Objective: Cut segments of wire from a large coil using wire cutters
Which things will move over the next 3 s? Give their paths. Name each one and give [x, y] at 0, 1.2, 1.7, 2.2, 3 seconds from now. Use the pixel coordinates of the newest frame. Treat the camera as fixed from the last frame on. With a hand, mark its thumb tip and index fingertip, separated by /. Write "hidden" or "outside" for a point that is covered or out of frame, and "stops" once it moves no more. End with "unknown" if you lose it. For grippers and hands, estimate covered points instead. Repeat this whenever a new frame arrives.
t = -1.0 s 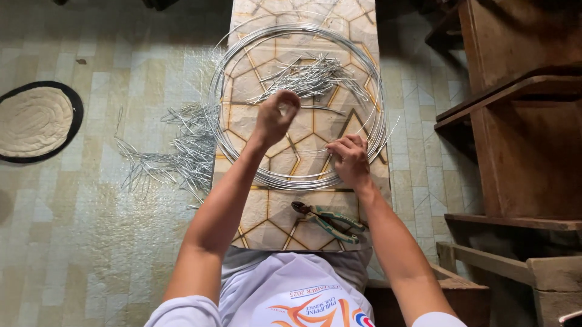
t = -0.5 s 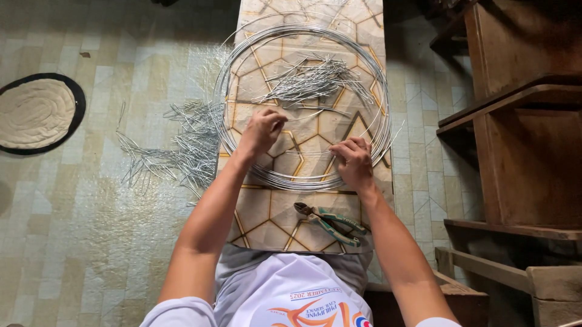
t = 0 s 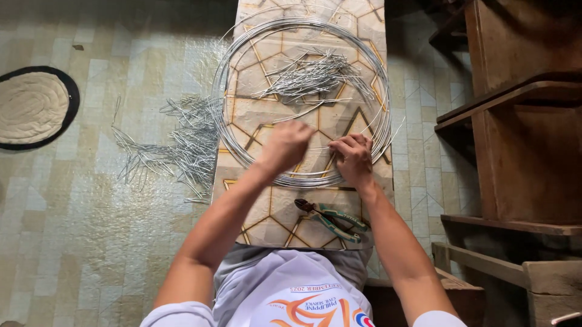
green-handled wire cutters: [329, 219] [345, 198] [343, 182] [339, 181] [345, 177]
left hand: [304, 141]/[310, 136] [311, 153]/[310, 151] stops
right hand: [330, 148]/[330, 146] [349, 204]/[350, 207] [346, 184]/[344, 191] [337, 182]/[337, 190] [345, 173]/[345, 181]

